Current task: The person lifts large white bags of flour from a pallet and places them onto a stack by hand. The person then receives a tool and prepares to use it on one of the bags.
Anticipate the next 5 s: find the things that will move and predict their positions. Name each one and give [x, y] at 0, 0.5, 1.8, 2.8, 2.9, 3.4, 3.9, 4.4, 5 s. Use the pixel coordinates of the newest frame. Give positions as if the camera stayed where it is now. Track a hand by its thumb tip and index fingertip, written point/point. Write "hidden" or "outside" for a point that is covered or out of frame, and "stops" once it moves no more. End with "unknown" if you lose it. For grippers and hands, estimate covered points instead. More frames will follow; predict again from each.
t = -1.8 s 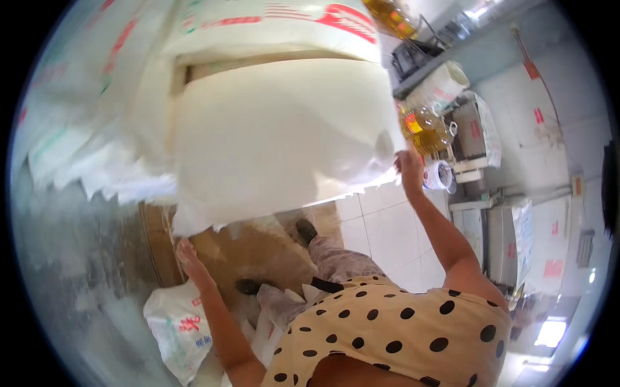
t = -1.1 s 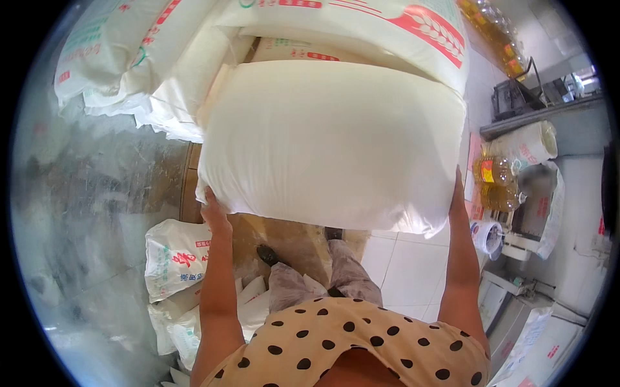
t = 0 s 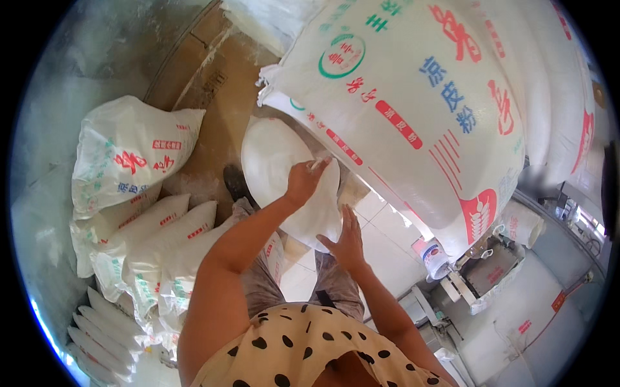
large white printed flour bag: [286, 184] [292, 184] [279, 175] [180, 194] [189, 188] [187, 179] stops
large white printed flour bag: [417, 116] [417, 116] [417, 116] [417, 116] [417, 116] [466, 120] [443, 118] [432, 127] [398, 116]
left hand: [328, 163]/[321, 170] [258, 162]/[264, 166] [238, 259]/[249, 262] [132, 242]/[139, 242] [129, 241]/[140, 240] [252, 86]/[271, 97] [273, 63]/[293, 65] [264, 51]/[277, 53] outside
right hand: [325, 239]/[349, 212] [321, 250]/[328, 247] [263, 170]/[280, 154] [160, 174]/[162, 165] [183, 183]/[184, 178] [516, 184]/[516, 184] [507, 168]/[500, 174] [505, 214]/[492, 208] [400, 254]/[396, 254]

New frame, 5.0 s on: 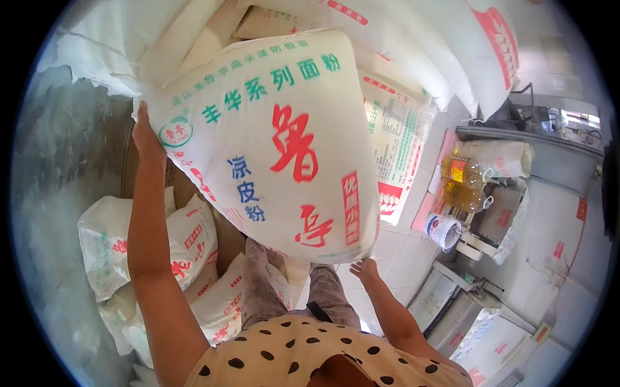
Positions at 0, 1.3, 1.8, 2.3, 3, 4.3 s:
large white printed flour bag: [276, 150] [257, 270] [234, 301] [204, 279] stops
large white printed flour bag: [395, 145] [395, 145] [395, 145] [395, 145] [303, 148] [287, 218]
left hand: [144, 106]/[158, 103] [222, 283]/[231, 282] [218, 334]/[222, 327] [187, 323]/[189, 318] [196, 186]/[205, 185] [205, 194]/[208, 193]
right hand: [367, 250]/[367, 251] [327, 257]/[325, 248] [245, 262]/[248, 253] [198, 263]/[200, 253] [420, 119]/[414, 124] [360, 218]/[354, 211]

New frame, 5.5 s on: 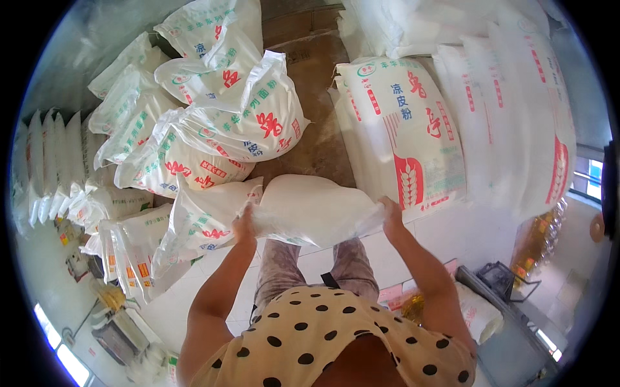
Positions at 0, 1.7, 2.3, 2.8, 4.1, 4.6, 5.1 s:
large white printed flour bag: [315, 210] [277, 155] stops
large white printed flour bag: [405, 131] [406, 151] [388, 157] [359, 144] [390, 136] [377, 176] [374, 199]
left hand: [248, 205]/[249, 209] [375, 202]/[373, 208] [329, 205]/[328, 207] [298, 193]/[293, 193] [360, 144]/[352, 130] [404, 119]/[392, 106] [389, 155]/[378, 155]
right hand: [383, 199]/[378, 203] [462, 190]/[456, 188] [437, 217]/[436, 215] [420, 194]/[416, 198] [452, 118]/[449, 115] [405, 233]/[410, 225] [403, 234]/[396, 230]

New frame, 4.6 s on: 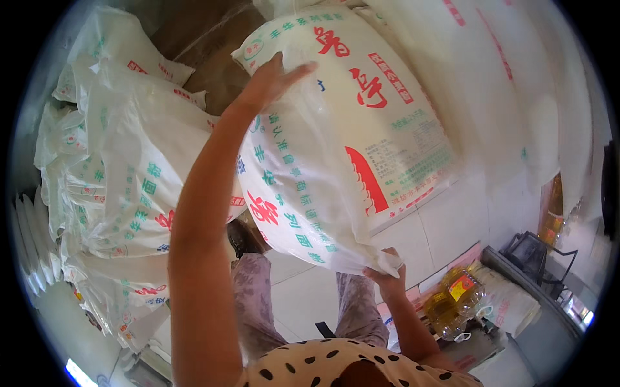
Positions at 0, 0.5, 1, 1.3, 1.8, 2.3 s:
large white printed flour bag: [300, 184] [310, 225] [318, 297] [308, 302] [222, 346] [182, 284]
left hand: [308, 71]/[290, 60] [293, 148]/[280, 152] [257, 322]/[263, 320] [272, 330]/[279, 330] [185, 351]/[191, 345] [127, 277]/[138, 273]
right hand: [367, 272]/[377, 256] [375, 263]/[364, 256] [400, 276]/[403, 270] [386, 286]/[390, 286] [281, 332]/[295, 331] [189, 185]/[205, 177]

